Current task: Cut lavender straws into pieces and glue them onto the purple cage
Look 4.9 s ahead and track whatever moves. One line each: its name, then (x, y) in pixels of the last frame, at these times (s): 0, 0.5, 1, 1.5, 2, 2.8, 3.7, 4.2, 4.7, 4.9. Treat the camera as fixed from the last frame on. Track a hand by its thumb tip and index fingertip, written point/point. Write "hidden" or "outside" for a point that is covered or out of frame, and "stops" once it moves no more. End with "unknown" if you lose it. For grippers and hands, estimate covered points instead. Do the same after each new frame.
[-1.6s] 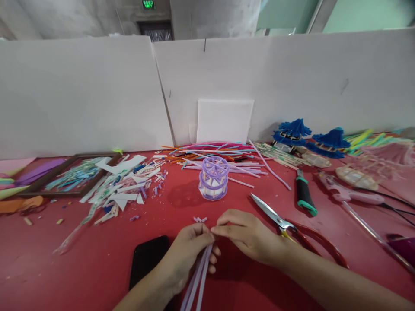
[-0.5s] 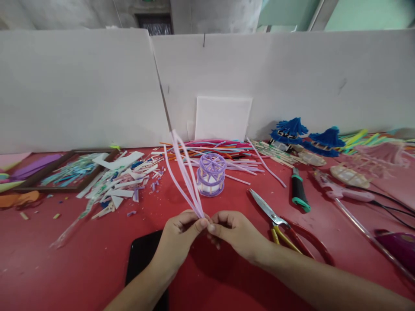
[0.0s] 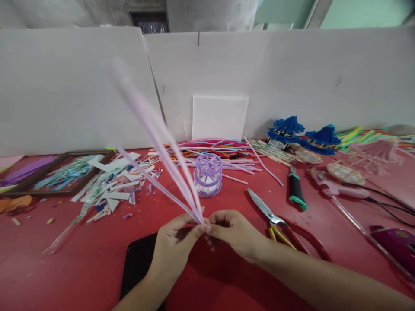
bunch of lavender straws: (167, 162) (178, 189) (179, 191) (184, 193) (182, 192) (155, 190) (169, 176) (175, 183) (183, 184) (190, 193)
left hand: (209, 227)/(208, 219) (210, 230)/(205, 222) (208, 231)/(203, 224) (206, 224)/(204, 215) (207, 224)/(204, 214) (208, 225)/(202, 214) (202, 221)/(200, 213) (200, 220)/(198, 211) (204, 223)/(201, 211) (205, 224)/(202, 212)
right hand: (203, 229)/(208, 234) (206, 233)/(214, 235) (209, 238)/(203, 231) (211, 235)/(199, 229) (212, 227)/(203, 218) (207, 228)/(215, 234) (211, 229)/(203, 230) (205, 225)/(203, 229) (209, 227)/(209, 229) (209, 230)/(213, 228)

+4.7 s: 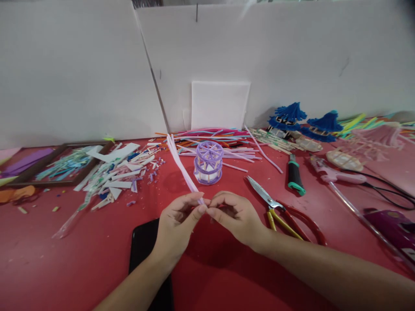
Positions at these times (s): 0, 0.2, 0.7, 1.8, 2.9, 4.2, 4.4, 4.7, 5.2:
bunch of lavender straws: (183, 170) (189, 179) (189, 175) (185, 175) (191, 174) (180, 169) (185, 171) (187, 172) (183, 172)
left hand: (204, 206)/(201, 196) (205, 207)/(202, 196) (207, 209)/(205, 198) (208, 207)/(196, 209) (206, 210)/(209, 203) (201, 207)/(204, 198) (203, 209)/(206, 200) stops
right hand: (209, 209)/(209, 212) (209, 212)/(213, 211) (210, 212)/(212, 210) (216, 212)/(214, 218) (220, 215)/(210, 218) unknown

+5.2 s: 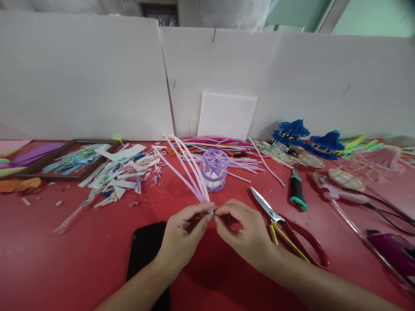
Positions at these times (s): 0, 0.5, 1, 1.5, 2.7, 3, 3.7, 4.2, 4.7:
bunch of lavender straws: (191, 176) (191, 173) (190, 179) (205, 172) (204, 183) (208, 178) (195, 183) (179, 179) (194, 176)
left hand: (210, 216)/(214, 206) (208, 214)/(212, 205) (206, 212)/(212, 202) (212, 222)/(218, 210) (214, 222)/(214, 213) (219, 231)/(215, 219) (212, 220)/(206, 205) (210, 219)/(205, 218) (214, 226)/(212, 226)
right hand: (219, 217)/(215, 221) (211, 214)/(212, 219) (209, 212)/(214, 224) (210, 220)/(211, 227) (210, 222)/(209, 229) (213, 228)/(213, 235) (218, 228)/(218, 231) (212, 224)/(213, 225) (210, 227)/(210, 233)

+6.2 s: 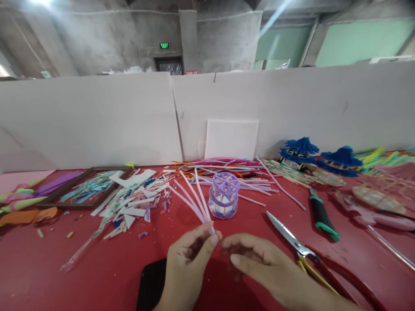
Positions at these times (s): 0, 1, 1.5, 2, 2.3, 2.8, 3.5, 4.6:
bunch of lavender straws: (196, 202) (211, 198) (224, 203) (225, 207) (225, 205) (225, 206) (227, 206) (234, 208)
scissors with red and yellow handles: (305, 253) hidden hidden (285, 273) (283, 270) (285, 277) hidden hidden
left hand: (218, 237)/(212, 224) (221, 243)/(223, 230) (229, 256)/(234, 242) (233, 261)/(235, 244) (234, 260)/(235, 245) (235, 264)/(236, 247) (238, 267)/(241, 253) (248, 281)/(248, 266)

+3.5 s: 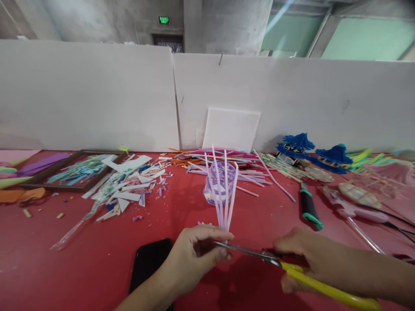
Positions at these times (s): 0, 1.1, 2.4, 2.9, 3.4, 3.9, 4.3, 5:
bunch of lavender straws: (223, 194) (229, 197) (234, 192) (212, 184) (187, 168) (192, 167) (190, 174) (177, 171)
scissors with red and yellow handles: hidden hidden (277, 265) (286, 249) (273, 226) (275, 222) stops
left hand: (230, 251)/(234, 238) (238, 262)/(240, 250) (238, 264)/(244, 254) (225, 240)/(224, 221) (207, 220)/(204, 201) (203, 222)/(208, 206) (205, 224)/(208, 205) (192, 210)/(198, 199)

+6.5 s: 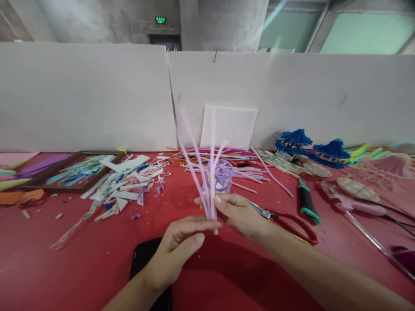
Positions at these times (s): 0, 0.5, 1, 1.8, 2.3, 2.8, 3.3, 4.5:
bunch of lavender straws: (207, 181) (217, 183) (228, 178) (191, 181) (173, 173) (171, 184) (172, 186) (162, 178)
left hand: (204, 232)/(218, 226) (218, 253)/(222, 240) (205, 227)/(208, 214) (208, 222)/(207, 231) (200, 214)/(200, 213) (198, 209)/(199, 212) (199, 212)/(200, 216) (190, 202)/(187, 199)
right hand: (213, 196)/(201, 210) (210, 210)/(208, 220) (212, 202)/(211, 208) (201, 213)/(204, 216) (199, 219)/(206, 233) (200, 227)/(195, 223) (200, 222)/(199, 234) (222, 212)/(217, 216)

